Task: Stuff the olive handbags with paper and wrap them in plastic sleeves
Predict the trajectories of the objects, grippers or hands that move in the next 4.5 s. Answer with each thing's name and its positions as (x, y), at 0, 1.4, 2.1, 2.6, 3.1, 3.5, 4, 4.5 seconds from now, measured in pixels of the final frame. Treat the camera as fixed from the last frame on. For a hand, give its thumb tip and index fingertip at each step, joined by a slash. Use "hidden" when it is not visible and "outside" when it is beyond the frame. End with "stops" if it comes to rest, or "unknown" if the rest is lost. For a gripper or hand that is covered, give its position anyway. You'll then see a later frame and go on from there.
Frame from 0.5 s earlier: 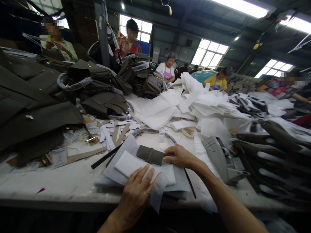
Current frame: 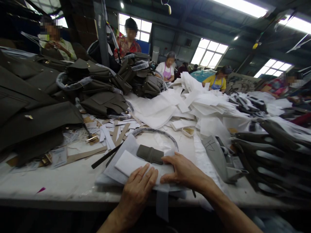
olive handbag with white sheet and foam padding: (146, 164) (142, 157) (144, 160) stops
translucent white wrapping strip: (163, 199) (142, 169) (170, 213) hidden hidden hidden (167, 214) (166, 174)
left hand: (152, 183)/(159, 172) (137, 170)/(145, 159) (150, 178)/(160, 169) (150, 179)/(160, 169) (152, 177)/(160, 169) (151, 179)/(160, 169) stops
right hand: (160, 182)/(160, 162) (170, 155)/(165, 161) (170, 200)/(162, 201) (178, 174)/(177, 175) unknown

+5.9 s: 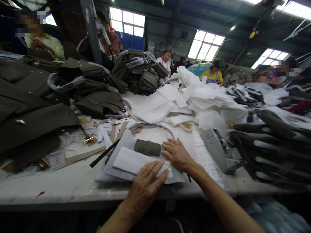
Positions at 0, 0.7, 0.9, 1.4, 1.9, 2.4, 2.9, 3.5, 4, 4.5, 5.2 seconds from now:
translucent white wrapping strip: (168, 170) (167, 174) (167, 172) (174, 208) (171, 221) (167, 174) (166, 169) (168, 170) (167, 199) (165, 167) (165, 160)
left hand: (159, 180)/(168, 171) (159, 182)/(168, 174) (159, 181)/(169, 174) (159, 179)/(169, 173) (161, 179)/(169, 174) (165, 186)/(167, 176) (161, 178)/(167, 178) (161, 177)/(166, 178) (159, 180)/(166, 179) (162, 179)/(164, 177) (161, 171)/(163, 177)
right hand: (162, 152)/(160, 146) (188, 194)/(183, 193) (182, 204)/(174, 196) (179, 205)/(170, 202) (178, 228)/(170, 227) (175, 179)/(163, 177) (167, 146)/(164, 136) (173, 183)/(163, 165) (175, 199)/(162, 203) (163, 171)/(163, 173) (166, 167)/(166, 172)

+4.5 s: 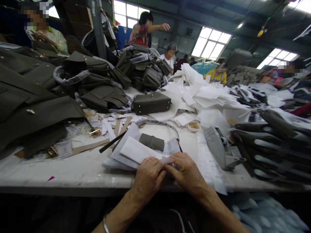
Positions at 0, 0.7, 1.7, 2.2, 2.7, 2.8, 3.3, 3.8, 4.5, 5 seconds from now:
left hand: (163, 170)/(166, 169) (162, 163)/(165, 169) (170, 174)/(174, 167) (168, 173)/(173, 168) (169, 171)/(173, 167) (170, 171)/(174, 167) (170, 171)/(173, 167) (169, 173)/(172, 168) stops
right hand: (165, 163)/(165, 165) (168, 160)/(167, 165) (169, 153)/(168, 150) (247, 151)/(245, 150) (230, 147)/(231, 151) (232, 147)/(233, 150) (241, 163)/(245, 168) (204, 160)/(205, 163) (163, 157)/(163, 152) (168, 132)/(168, 132)

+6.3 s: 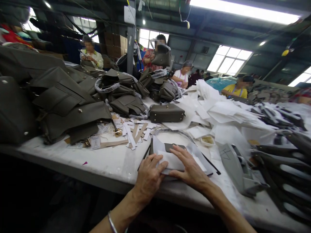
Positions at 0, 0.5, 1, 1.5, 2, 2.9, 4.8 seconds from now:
left hand: (161, 172)/(167, 164) (157, 149)/(153, 142) (152, 151)/(154, 144) (162, 180)/(168, 162) (158, 170)/(165, 165) (156, 173)/(164, 166) (146, 169)/(155, 162)
right hand: (170, 173)/(170, 153) (164, 172)/(166, 156) (167, 163)/(164, 154) (167, 164)/(164, 156) (181, 175)/(172, 161) (168, 177)/(167, 162) (207, 142)/(207, 140)

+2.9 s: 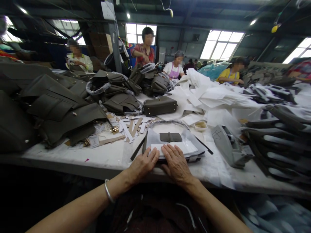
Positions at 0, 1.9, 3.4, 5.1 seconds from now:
olive handbag with white sheet and foam padding: (171, 146) (171, 146) (171, 146) (162, 136)
translucent white wrapping strip: (190, 150) (190, 150) (190, 150) (178, 134)
left hand: (152, 160)/(159, 153) (143, 158)/(149, 150) (142, 156)/(148, 148) (134, 154)/(137, 142)
right hand: (164, 162)/(161, 149) (199, 127)/(199, 125) (145, 177)/(151, 183) unknown

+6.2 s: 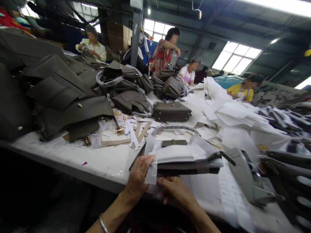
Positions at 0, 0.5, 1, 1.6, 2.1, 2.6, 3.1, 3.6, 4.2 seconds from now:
olive handbag with white sheet and foam padding: (177, 155) (183, 164) stops
translucent white wrapping strip: (200, 157) (205, 174) stops
translucent white wrapping strip: (152, 172) (163, 185) (162, 190) (160, 192) (164, 168) (163, 199) (167, 187) (163, 166) (162, 162)
left hand: (150, 171)/(155, 157) (157, 173)/(167, 167) (157, 174)/(167, 167) (157, 184)/(167, 171) (159, 175)/(167, 173) (161, 174)/(167, 169) (161, 177)/(167, 175) (163, 172)/(164, 177) (167, 179)/(173, 174)
right hand: (156, 179)/(155, 187) (157, 195)/(158, 205) outside (166, 177)/(164, 171) (164, 212)/(158, 201) (169, 213)/(159, 211) (174, 193)/(169, 192) (165, 169)/(165, 171) (166, 166)/(165, 170)

